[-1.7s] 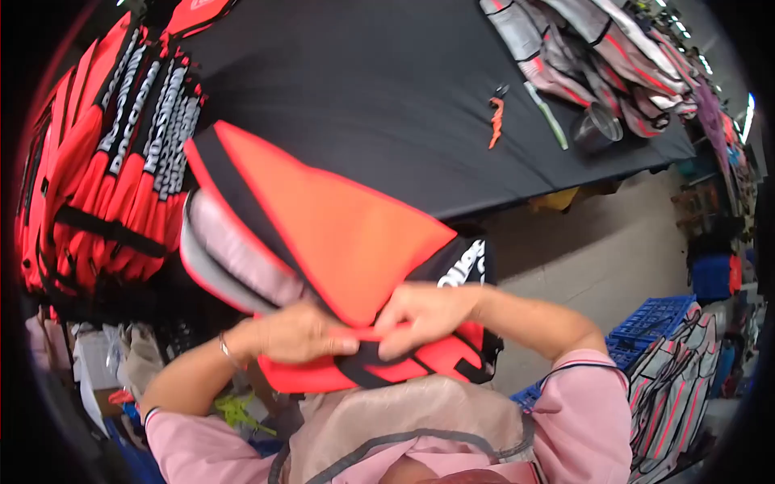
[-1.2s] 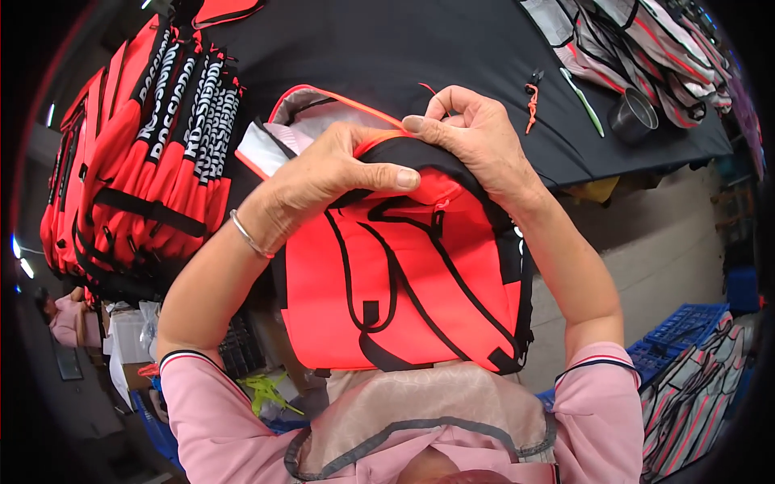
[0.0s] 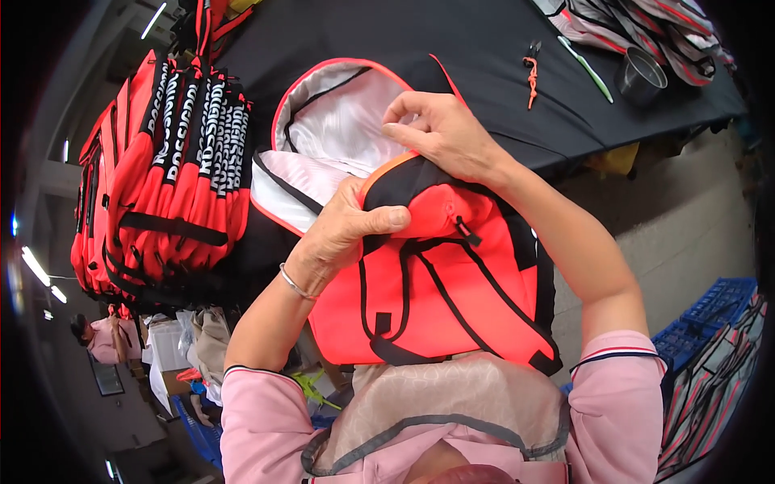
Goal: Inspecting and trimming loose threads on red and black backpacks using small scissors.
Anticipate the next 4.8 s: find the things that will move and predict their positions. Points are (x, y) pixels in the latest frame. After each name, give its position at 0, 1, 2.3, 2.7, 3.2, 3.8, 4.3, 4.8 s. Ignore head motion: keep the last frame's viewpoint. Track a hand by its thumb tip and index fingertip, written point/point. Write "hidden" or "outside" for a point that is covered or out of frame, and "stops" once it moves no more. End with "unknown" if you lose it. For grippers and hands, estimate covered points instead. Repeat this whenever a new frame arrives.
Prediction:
red and black HERO backpack: (412, 236) (344, 222) (323, 279) (339, 270) (348, 254) (352, 201) (399, 203) (386, 209)
left hand: (408, 215)/(423, 176) (270, 120)/(254, 101) (279, 229)/(324, 204) (278, 198)/(310, 196) (268, 217)/(292, 173) (205, 164)/(229, 166) (286, 125)/(278, 113) (327, 161)/(351, 137)
right hand: (387, 132)/(391, 131) (288, 119)/(271, 91) (274, 169)/(342, 185) (278, 140)/(335, 141) (359, 165)/(373, 129) (335, 62)/(364, 51) (428, 74)/(434, 53) (461, 148)/(414, 136)

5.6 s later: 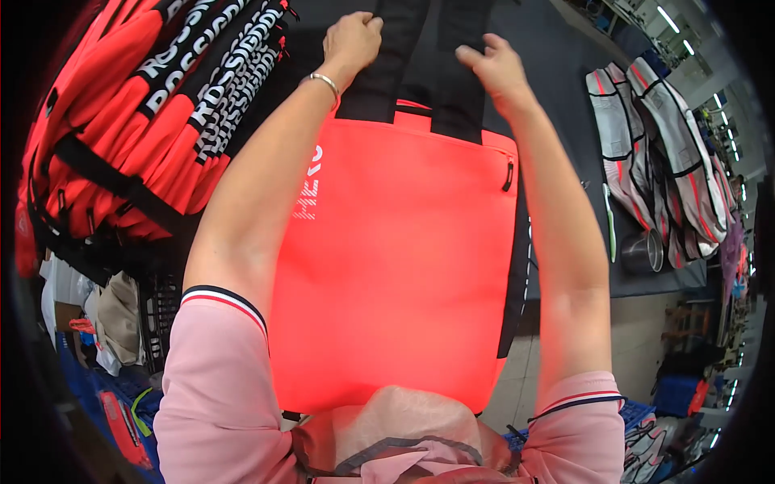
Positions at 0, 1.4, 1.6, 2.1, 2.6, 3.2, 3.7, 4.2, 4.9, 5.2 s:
red and black HERO backpack: (394, 260) (399, 282) (401, 283) (402, 283) (408, 281) (403, 278) (395, 278) (398, 276) stops
small thread scissors with orange cord: (584, 192) (584, 192) (584, 192) (584, 192) (584, 192) (579, 185) (553, 158) (499, 171) (493, 174) (547, 131)
left hand: (381, 17)/(374, 25) (448, 222)/(451, 204) (455, 215)/(450, 204) (467, 178)/(472, 179) (455, 186)/(456, 180) (452, 186)/(448, 182) (461, 185)/(455, 181) (464, 184)/(457, 181) (463, 186)/(458, 181) (526, 322)/(528, 303)
right hand: (458, 50)/(487, 35) (488, 176)/(514, 149) (489, 184)/(517, 159) (488, 185)/(518, 159) (485, 185)/(514, 159) (569, 185)/(582, 182) (552, 177)/(546, 162) (500, 174)/(502, 159) (494, 176)/(498, 166) (529, 130)/(547, 118)

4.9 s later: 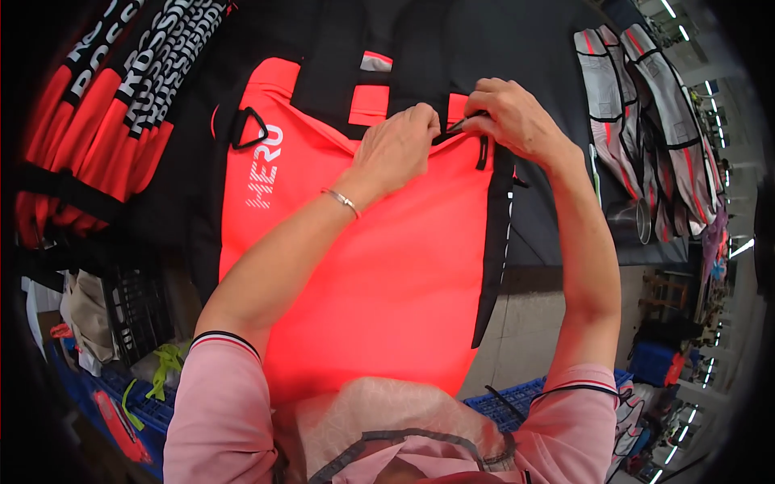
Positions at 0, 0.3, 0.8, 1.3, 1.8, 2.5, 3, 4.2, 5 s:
red and black HERO backpack: (357, 236) (361, 235) (368, 233) (363, 247) stops
small thread scissors with orange cord: (466, 122) (532, 78) (499, 115) (492, 121) (482, 125) (467, 126) (465, 128) (443, 136) (451, 127)
left hand: (432, 135)/(426, 130) (503, 290)/(505, 269) (424, 107)/(422, 101) (359, 187)/(386, 168) (403, 135)/(392, 121) (390, 127)/(391, 121) (401, 135)/(397, 132) (392, 135)/(386, 131) (409, 246)/(412, 226)
right hand: (468, 125)/(473, 114) (511, 76)/(532, 66) (487, 100)/(496, 98) (478, 99)/(481, 102) (465, 106)/(470, 108) (455, 110)/(460, 115) (454, 110)/(459, 116) (432, 139)/(452, 136) (426, 134)/(452, 122)

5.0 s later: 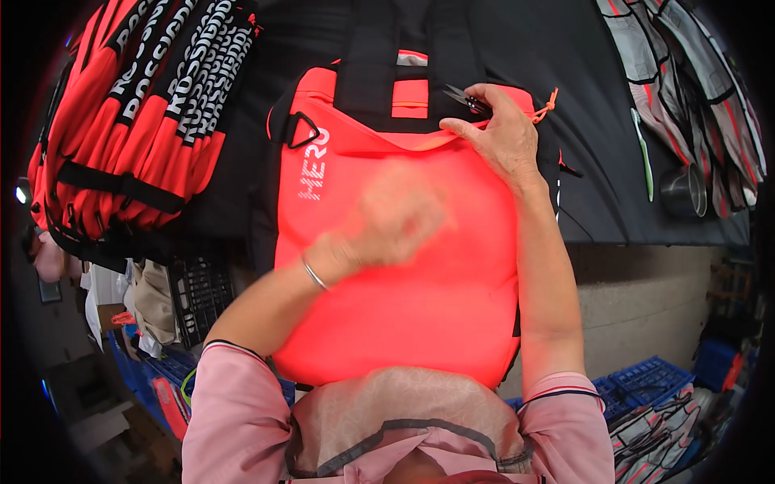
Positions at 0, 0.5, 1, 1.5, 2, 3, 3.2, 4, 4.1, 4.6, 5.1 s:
red and black HERO backpack: (400, 230) (393, 232) (392, 232) (393, 233) (387, 233) (380, 229) (382, 229) (382, 231) (379, 228) (394, 233) (384, 232)
small thread scissors with orange cord: (471, 103) (470, 150) (467, 149) (471, 141) (468, 138) (373, 97) (371, 98) (345, 124) (362, 97) (456, 74) (471, 82)
left hand: (438, 221)/(438, 201) (345, 136)/(341, 140) (334, 124)/(333, 117) (328, 122)/(327, 122) (339, 124)/(335, 121) (330, 136)/(327, 120) (332, 133)/(327, 128) (325, 128)/(321, 124) (332, 133)/(326, 130) (382, 168)/(368, 167) (301, 170)/(275, 152)
right hand: (451, 114)/(476, 99) (468, 145)/(475, 139) (458, 139)/(477, 140) (470, 142)/(477, 134) (462, 137)/(474, 131) (361, 102)/(381, 92) (360, 105)/(380, 95) (346, 127)/(359, 116) (358, 104)/(372, 95) (430, 66)/(441, 72) (446, 70)/(455, 76)

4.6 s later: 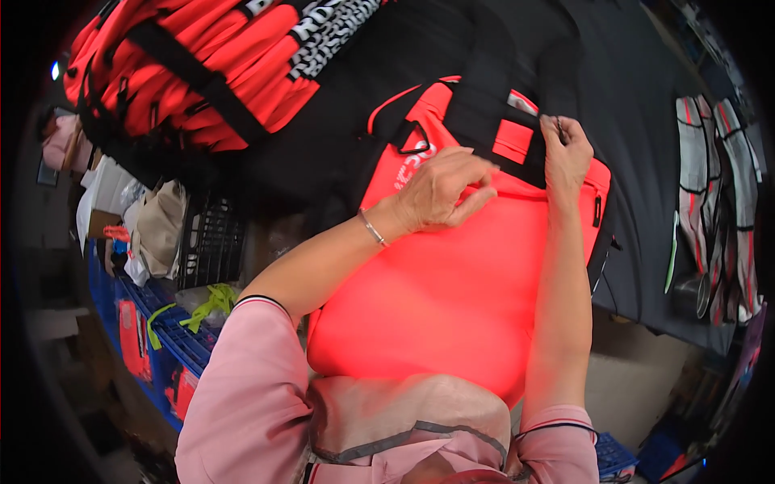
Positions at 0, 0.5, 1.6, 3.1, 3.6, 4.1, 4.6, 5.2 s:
red and black HERO backpack: (454, 248) (449, 244) (436, 261) (426, 288) (429, 270) (445, 265) (439, 259) (448, 253)
small thread scissors with orange cord: (561, 131) (569, 142) (503, 142) (446, 185) (474, 186) (455, 193) (449, 196) (468, 195)
left hand: (485, 189)/(475, 183) (395, 157)/(367, 126) (365, 304)/(348, 251) (368, 327)/(365, 287) (358, 287)/(328, 233) (367, 187)/(369, 166) (362, 186)/(384, 178) (372, 153)/(379, 149)
right hand: (544, 115)/(547, 123) (554, 123)/(557, 131) (481, 126)/(482, 139) (414, 186)/(435, 203) (444, 172)/(436, 184) (421, 182)/(421, 189) (415, 185)/(417, 194) (431, 182)/(428, 191)

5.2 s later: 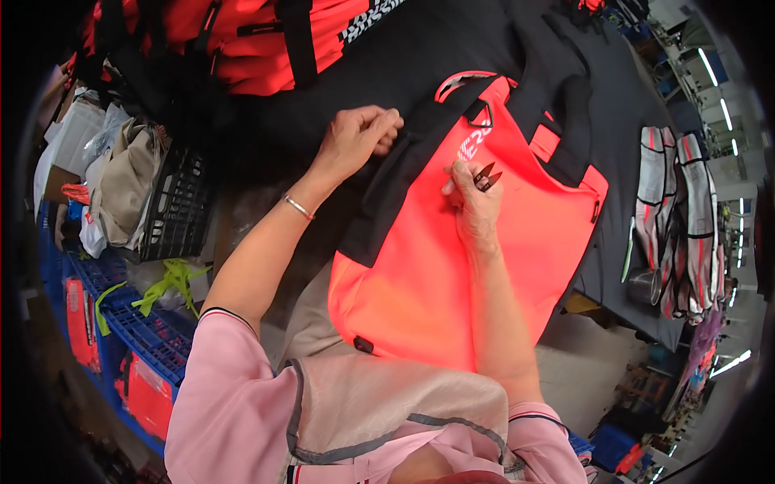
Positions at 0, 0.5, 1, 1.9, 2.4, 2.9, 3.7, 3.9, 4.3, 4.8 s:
red and black HERO backpack: (460, 230) (465, 226) (452, 239) (459, 246) (469, 235) (493, 231) (481, 223) (475, 228) (508, 225) (503, 252)
small thread scissors with orange cord: (486, 179) (491, 178) (500, 170) (402, 252) (432, 249) (608, 234) (583, 103) (596, 107) (573, 206) (588, 242)
left hand: (402, 126)/(400, 125) (450, 138)/(428, 104) (350, 186)/(340, 167) (372, 272)/(359, 255) (353, 264)/(344, 247) (380, 211)/(386, 183) (530, 216)/(543, 178) (530, 179)/(535, 156) (583, 44)/(570, 46) (543, 277)/(557, 257)
right hand: (455, 163)/(447, 171) (462, 161)/(453, 169) (470, 154)/(459, 162) (391, 259)/(406, 243) (425, 248)/(435, 240) (607, 225)/(608, 225) (575, 105)/(574, 114) (584, 105)/(583, 104) (561, 190)/(574, 170) (571, 234)/(563, 234)

